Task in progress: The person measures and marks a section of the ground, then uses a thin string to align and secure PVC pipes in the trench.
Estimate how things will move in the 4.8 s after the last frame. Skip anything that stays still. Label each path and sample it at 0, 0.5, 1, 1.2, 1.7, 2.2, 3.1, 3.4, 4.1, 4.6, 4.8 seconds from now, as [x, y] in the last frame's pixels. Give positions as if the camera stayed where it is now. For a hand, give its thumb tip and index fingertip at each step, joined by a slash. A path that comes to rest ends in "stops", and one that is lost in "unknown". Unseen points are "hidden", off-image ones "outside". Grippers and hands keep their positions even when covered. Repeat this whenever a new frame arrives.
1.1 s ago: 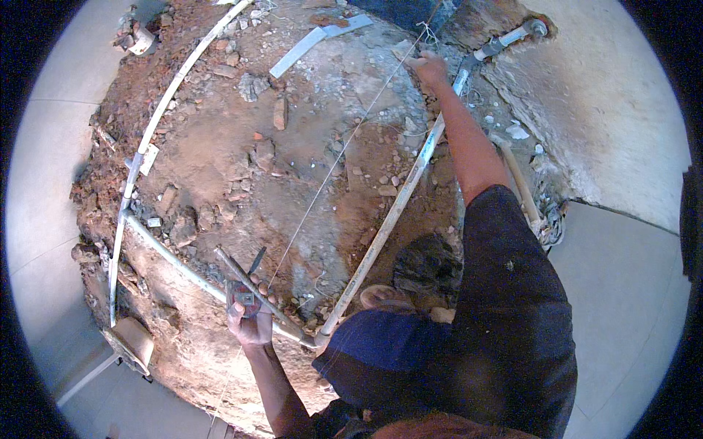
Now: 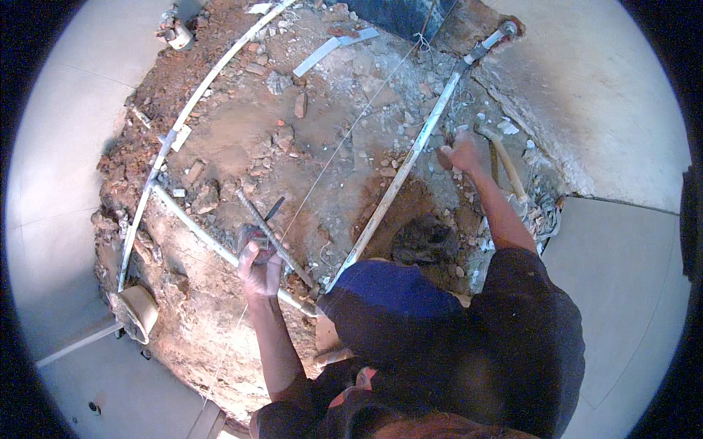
pair of metal chisel rods: [269, 234] [291, 238] [266, 256] [269, 262] [252, 297] [258, 335] hidden hidden hidden hidden hidden
tape measure: [255, 243] [270, 248] [247, 276] [237, 300] [211, 327] [190, 290] [202, 423] outside [192, 395] [197, 419] [214, 417]
left hand: [249, 246]/[256, 227] [285, 242]/[286, 232] [287, 271]/[264, 252] [275, 298]/[250, 273] [192, 322]/[197, 296] [174, 288]/[175, 260] [206, 410]/[206, 414] outside [219, 413]/[223, 416] outside/[256, 438] [244, 432]/outside
right hand: [446, 146]/[459, 131] [300, 260]/[296, 238] [293, 266]/[285, 242] [285, 287]/[273, 266] [254, 346]/[250, 333] [261, 341]/[252, 332] unknown

